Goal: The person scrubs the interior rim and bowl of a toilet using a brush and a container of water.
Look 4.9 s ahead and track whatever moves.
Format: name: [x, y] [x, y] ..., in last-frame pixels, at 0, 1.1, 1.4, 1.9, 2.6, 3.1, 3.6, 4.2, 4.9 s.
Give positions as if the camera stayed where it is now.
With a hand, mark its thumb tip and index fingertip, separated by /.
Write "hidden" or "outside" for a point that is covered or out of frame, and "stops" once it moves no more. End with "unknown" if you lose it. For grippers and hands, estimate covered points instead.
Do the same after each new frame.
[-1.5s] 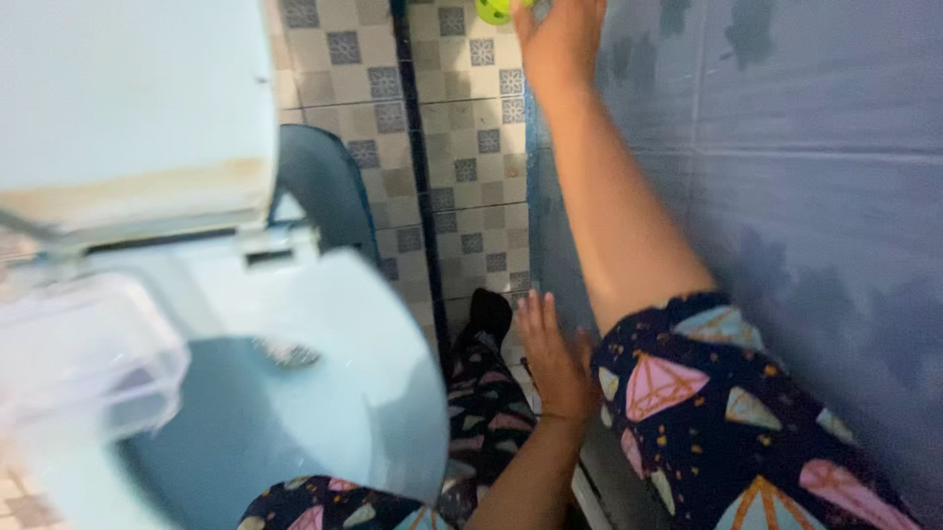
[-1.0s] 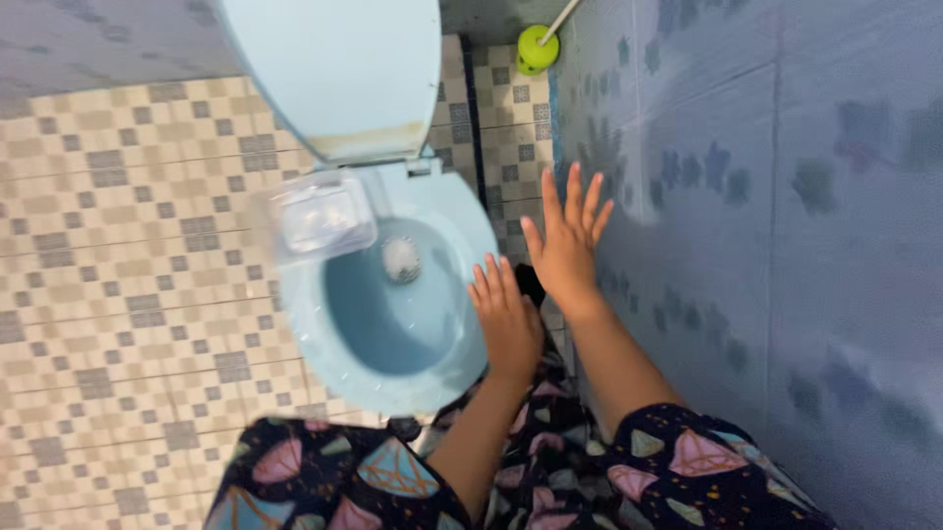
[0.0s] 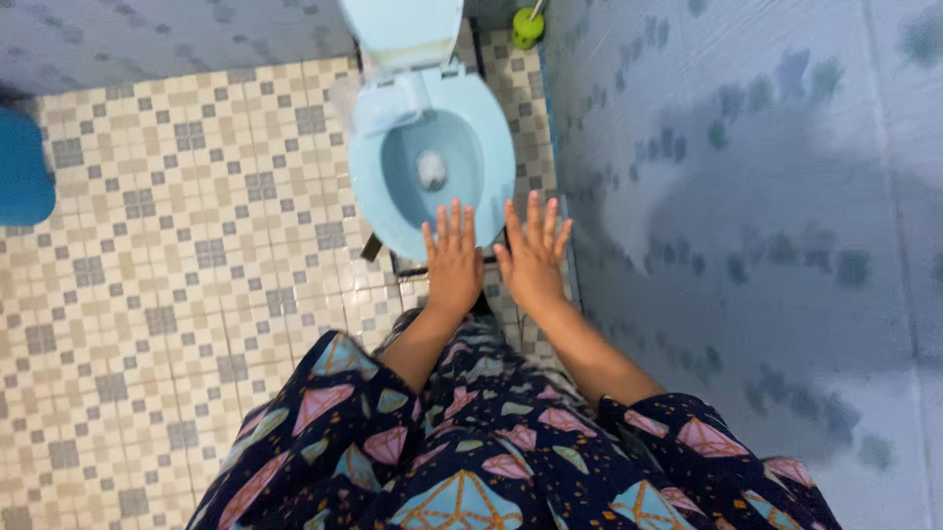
clear plastic container: [383, 102] [383, 102] [383, 102] [383, 102] [383, 102] [383, 102] [383, 102] [389, 107] [372, 131]
white scrub brush with gray handle: hidden [414, 246] [414, 246] [414, 246] [342, 269] [381, 134] [379, 95] [365, 101] [409, 110]
left hand: [476, 251]/[466, 208] [304, 328]/[297, 289] [310, 280]/[310, 250] [353, 271]/[352, 248] [307, 241]/[302, 212] [325, 162]/[327, 126] [351, 115]/[345, 90] [353, 114]/[359, 108] [340, 140]/[354, 137]
right hand: [496, 246]/[509, 203] [358, 347]/[379, 313] [329, 299]/[344, 270] [414, 269]/[424, 252] [343, 299]/[355, 303] [369, 155]/[378, 170] [357, 110]/[383, 110] [347, 121]/[368, 108] [395, 139]/[420, 125]

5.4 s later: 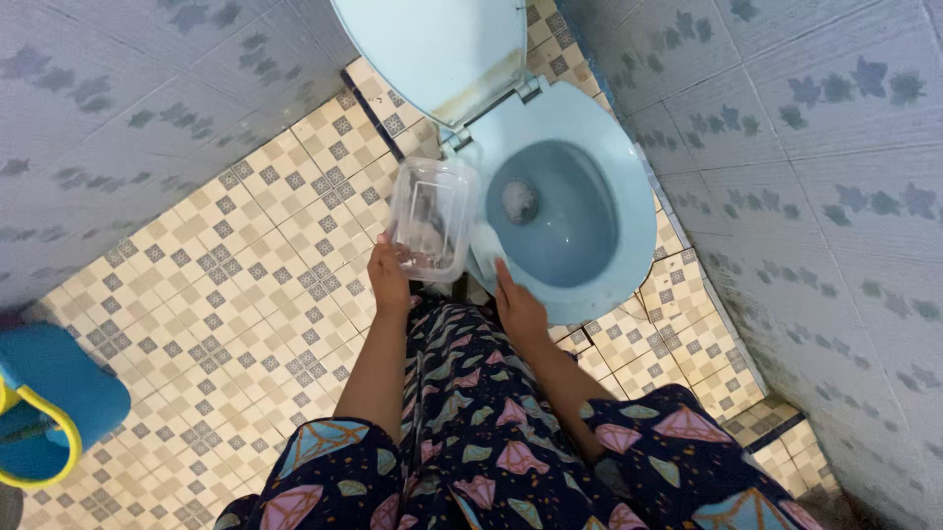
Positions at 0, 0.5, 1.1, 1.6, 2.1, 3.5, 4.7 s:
clear plastic container: [430, 219] [422, 235] [422, 229] [397, 225] [399, 256] [431, 262] [435, 267]
white scrub brush with gray handle: [488, 255] [491, 270] [484, 252] [483, 279] [490, 287] [510, 152] [479, 141]
left hand: [379, 235]/[405, 246] [376, 266]/[390, 250] [394, 260]/[401, 249] [364, 256]/[384, 250] [372, 289]/[381, 276] [404, 297]/[418, 289] [406, 301]/[428, 297]
right hand: [496, 292]/[502, 259] [497, 299]/[500, 267] [493, 284]/[496, 252] [491, 306]/[490, 274] [512, 317]/[500, 288] [509, 189]/[524, 159] [491, 182]/[492, 144]

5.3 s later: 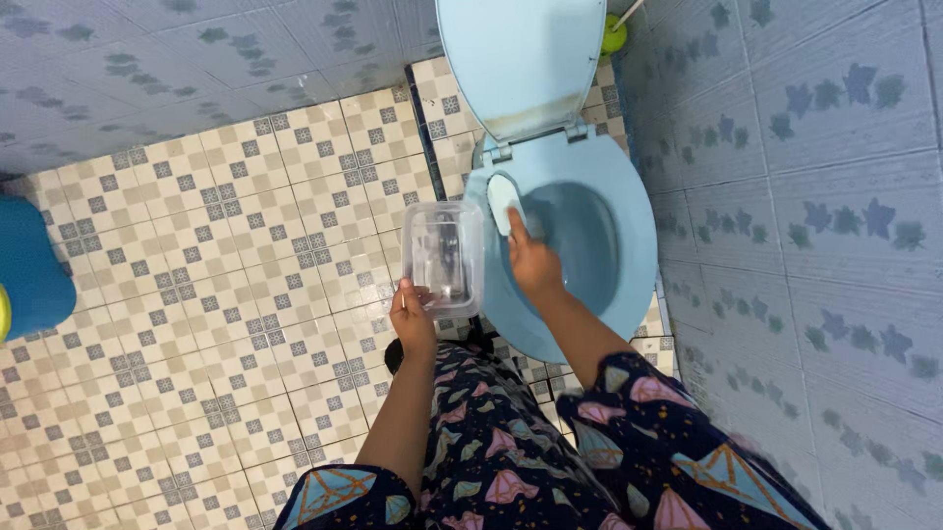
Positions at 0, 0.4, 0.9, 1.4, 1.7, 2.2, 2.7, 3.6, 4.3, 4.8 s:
clear plastic container: [443, 259] [450, 258] [446, 265] [441, 267] [440, 265] [427, 269] [439, 268] [384, 310] [378, 290] [393, 271]
white scrub brush with gray handle: [505, 208] [503, 172] [511, 146] [499, 157] [501, 228] [484, 184] [540, 248] [361, 372] [395, 357] [512, 307]
left hand: [404, 282]/[426, 292] [411, 282]/[431, 293] [408, 289]/[429, 297] [405, 295]/[426, 293] [402, 292]/[424, 299] [392, 302]/[407, 296] [396, 296]/[422, 303] [337, 373]/[346, 318] [319, 344]/[358, 321] [348, 314]/[380, 305]
right hand: [512, 237]/[515, 204] [508, 209]/[514, 176] [515, 177]/[522, 144] [504, 195]/[510, 162] [507, 262]/[508, 230] [492, 221]/[493, 188] [585, 280]/[579, 322] [400, 418]/[380, 351] [441, 425]/[451, 354] [514, 343]/[533, 306]

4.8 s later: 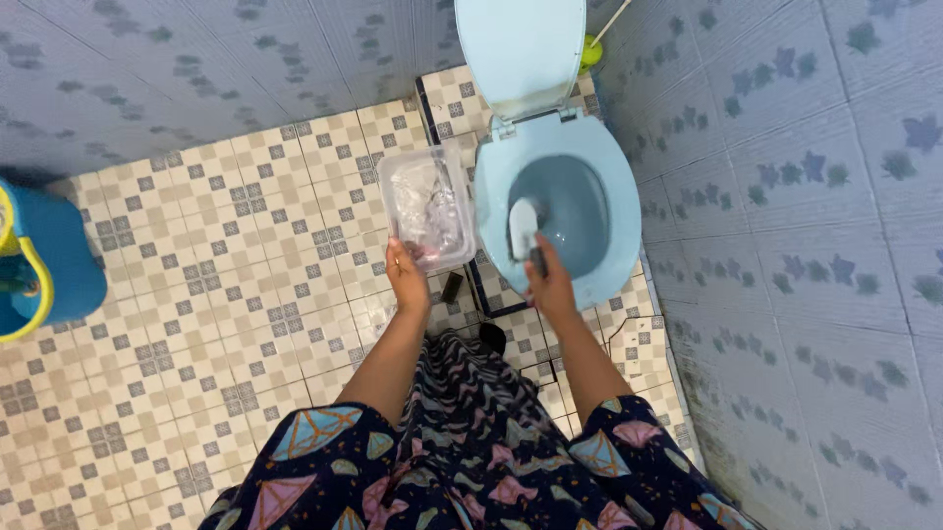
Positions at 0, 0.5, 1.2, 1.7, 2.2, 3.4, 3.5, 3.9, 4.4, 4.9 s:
clear plastic container: [427, 208] [436, 252] [431, 259] [435, 258] [435, 255] [450, 247] [453, 244] [466, 241] [481, 215] [485, 201]
white scrub brush with gray handle: [525, 233] [494, 204] [477, 194] [490, 233] [511, 269] [504, 238] [510, 207] [499, 181] [519, 152] [510, 132]
left hand: [392, 239]/[415, 241] [412, 287]/[424, 279] [404, 293]/[406, 280] [409, 291]/[417, 281] [408, 286]/[422, 281] [420, 273]/[420, 259] [422, 271]/[424, 257] [439, 265]/[437, 251] [458, 240]/[453, 229] [459, 223]/[456, 212]
right hand: [528, 262]/[541, 231] [498, 231]/[499, 206] [480, 227]/[477, 201] [491, 261]/[491, 233] [517, 293]/[518, 267] [503, 265]/[509, 242] [512, 231]/[519, 208] [509, 211]/[508, 188] [524, 180]/[526, 154] [515, 160]/[519, 134]

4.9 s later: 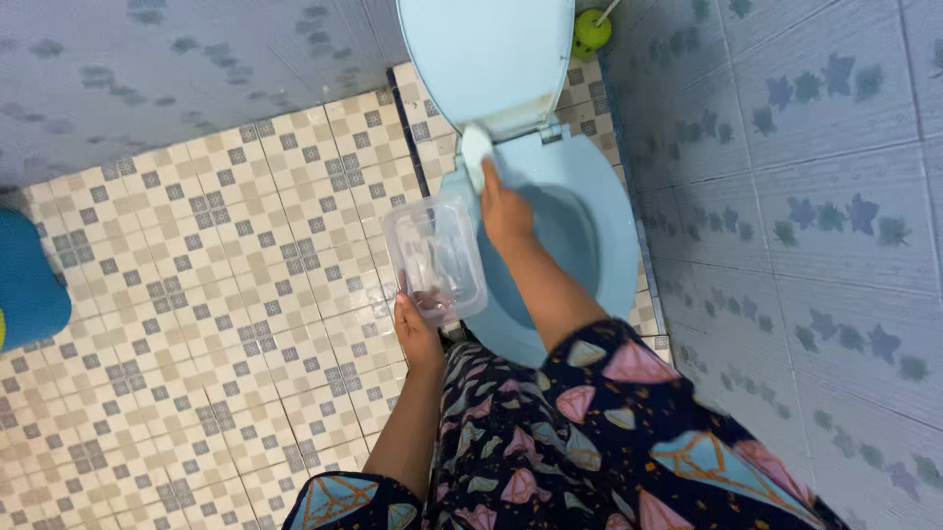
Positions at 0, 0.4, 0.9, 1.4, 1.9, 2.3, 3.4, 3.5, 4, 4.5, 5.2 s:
clear plastic container: [436, 261] [427, 250] [414, 256] [414, 257] [433, 248] [444, 248] [470, 244] [466, 243] [450, 245] [449, 247] [458, 240]
white scrub brush with gray handle: [479, 159] [478, 163] [472, 204] [490, 204] [516, 194] [501, 141] [546, 140] [543, 135] [513, 150] [566, 157] [564, 132]
left hand: [400, 295]/[403, 273] [387, 283]/[393, 260] [373, 287]/[398, 284] [374, 288]/[382, 268] [394, 279]/[397, 258] [412, 286]/[412, 264] [435, 274]/[435, 254] [432, 273]/[432, 255] [417, 278]/[419, 260] [413, 278]/[417, 258] [421, 269]/[425, 249]
right hand: [485, 192]/[489, 161] [482, 194]/[487, 165] [476, 235]/[478, 205] [497, 232]/[498, 206] [517, 228]/[523, 198] [505, 172]/[509, 143] [546, 168]/[555, 141] [542, 162]/[551, 136] [521, 170]/[527, 149] [575, 187]/[584, 156] [570, 157]/[580, 130]

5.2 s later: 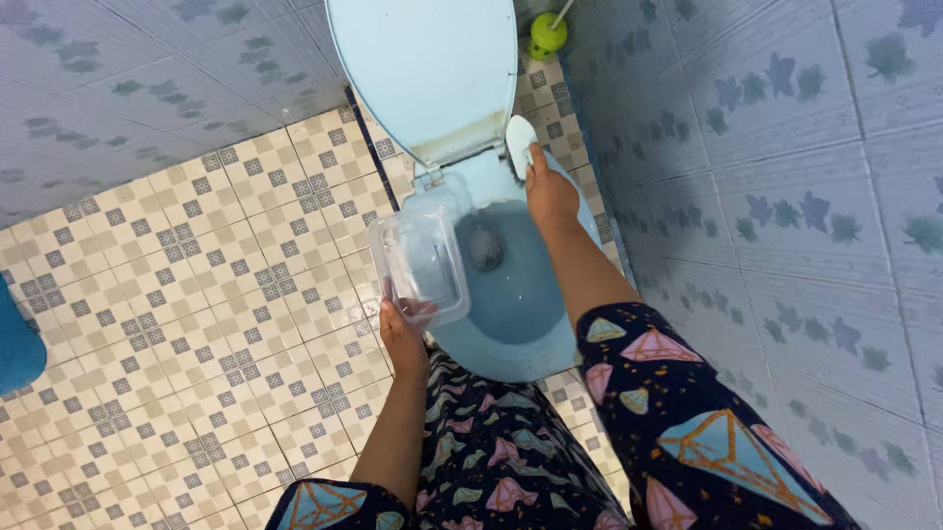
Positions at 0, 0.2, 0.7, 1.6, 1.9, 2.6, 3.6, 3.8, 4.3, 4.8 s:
clear plastic container: [420, 268] [422, 266] [423, 268] [434, 272] [434, 269] [433, 276] [450, 264] stops
white scrub brush with gray handle: [522, 149] [525, 160] [519, 141] [524, 152] [529, 212] [513, 173] [516, 176] [510, 144] [531, 171] [543, 214]
left hand: [383, 302]/[388, 279] [387, 301]/[392, 278] [390, 301]/[393, 280] [397, 304]/[403, 283] [398, 302]/[403, 280] [397, 310]/[400, 286] [414, 297]/[417, 276] [412, 294]/[414, 273] [407, 302]/[409, 279] [408, 300]/[410, 279]
right hand: [529, 173]/[537, 146] [530, 188]/[537, 160] [521, 166]/[530, 141] [526, 178]/[533, 152] [532, 236]/[535, 211] [518, 200]/[523, 173] [520, 200]/[527, 175] [511, 169]/[519, 144] [536, 195]/[542, 170] [549, 238]/[554, 210]

